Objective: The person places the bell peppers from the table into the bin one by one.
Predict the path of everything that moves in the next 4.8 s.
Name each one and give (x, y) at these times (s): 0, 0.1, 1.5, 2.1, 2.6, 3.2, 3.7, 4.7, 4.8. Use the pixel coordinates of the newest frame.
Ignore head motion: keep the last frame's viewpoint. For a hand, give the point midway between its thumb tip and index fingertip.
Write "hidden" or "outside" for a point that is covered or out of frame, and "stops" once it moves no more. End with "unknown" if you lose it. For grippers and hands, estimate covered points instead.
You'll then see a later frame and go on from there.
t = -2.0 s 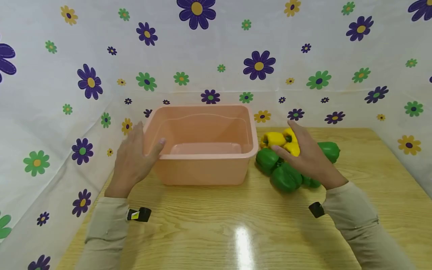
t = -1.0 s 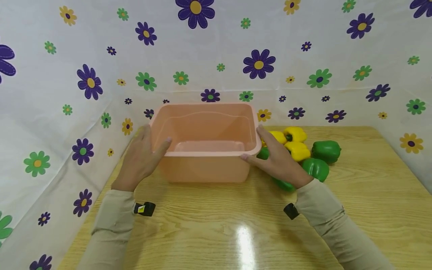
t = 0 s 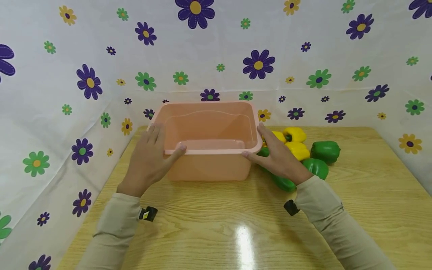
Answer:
left hand: (170, 136) (172, 137) (181, 142) (181, 142) unknown

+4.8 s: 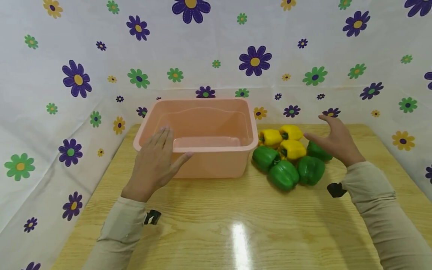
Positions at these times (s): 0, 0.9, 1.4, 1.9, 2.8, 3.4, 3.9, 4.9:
green bell pepper: (320, 151) (320, 151) (321, 145) (320, 147) (321, 147) (321, 147) (322, 148) (326, 144)
right hand: (299, 126) (309, 140) (308, 143) (309, 145) (309, 146) (311, 147) (311, 148) (317, 143)

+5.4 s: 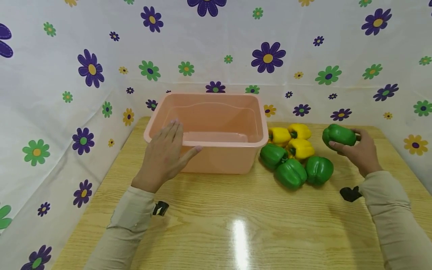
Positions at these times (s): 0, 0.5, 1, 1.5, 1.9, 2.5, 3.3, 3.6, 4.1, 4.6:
green bell pepper: (339, 137) (336, 124) (329, 118) (322, 114) (315, 111) (307, 108) (294, 107) (290, 107) (284, 107) (279, 108)
right hand: (327, 135) (323, 124) (317, 119) (309, 114) (304, 112) (295, 109) (283, 108) (279, 108) (273, 108) (268, 108)

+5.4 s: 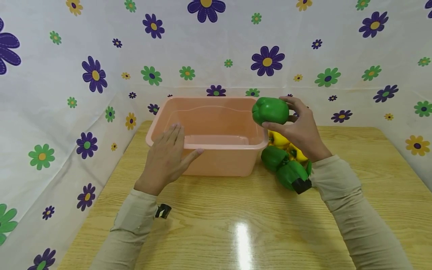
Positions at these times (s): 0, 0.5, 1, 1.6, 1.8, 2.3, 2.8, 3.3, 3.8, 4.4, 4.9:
green bell pepper: (271, 113) (267, 113) (264, 114) (261, 116) (260, 116) (258, 118) (256, 119) stops

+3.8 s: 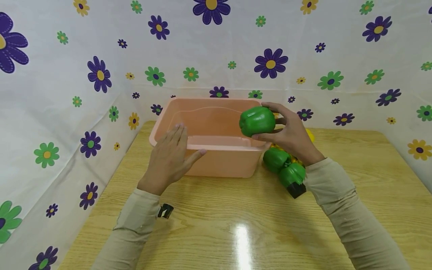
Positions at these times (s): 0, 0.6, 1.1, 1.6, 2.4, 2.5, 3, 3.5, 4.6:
green bell pepper: (257, 121) (257, 122) (256, 122) (255, 123) (227, 144) stops
right hand: (248, 121) (247, 122) (246, 121) (246, 122) (252, 116) (254, 116) (269, 114) (289, 119) (306, 136)

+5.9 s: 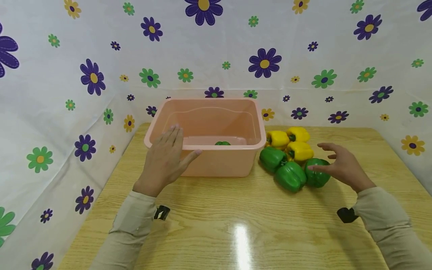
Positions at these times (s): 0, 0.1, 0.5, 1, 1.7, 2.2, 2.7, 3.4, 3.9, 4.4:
green bell pepper: (317, 173) (317, 173) (317, 173) (317, 173) (318, 171) (317, 172) (318, 172) (319, 169) (322, 165) (320, 159)
right hand: (300, 155) (300, 156) (300, 159) (301, 162) (301, 166) (302, 167) (302, 168) (304, 165) (307, 162) (304, 156)

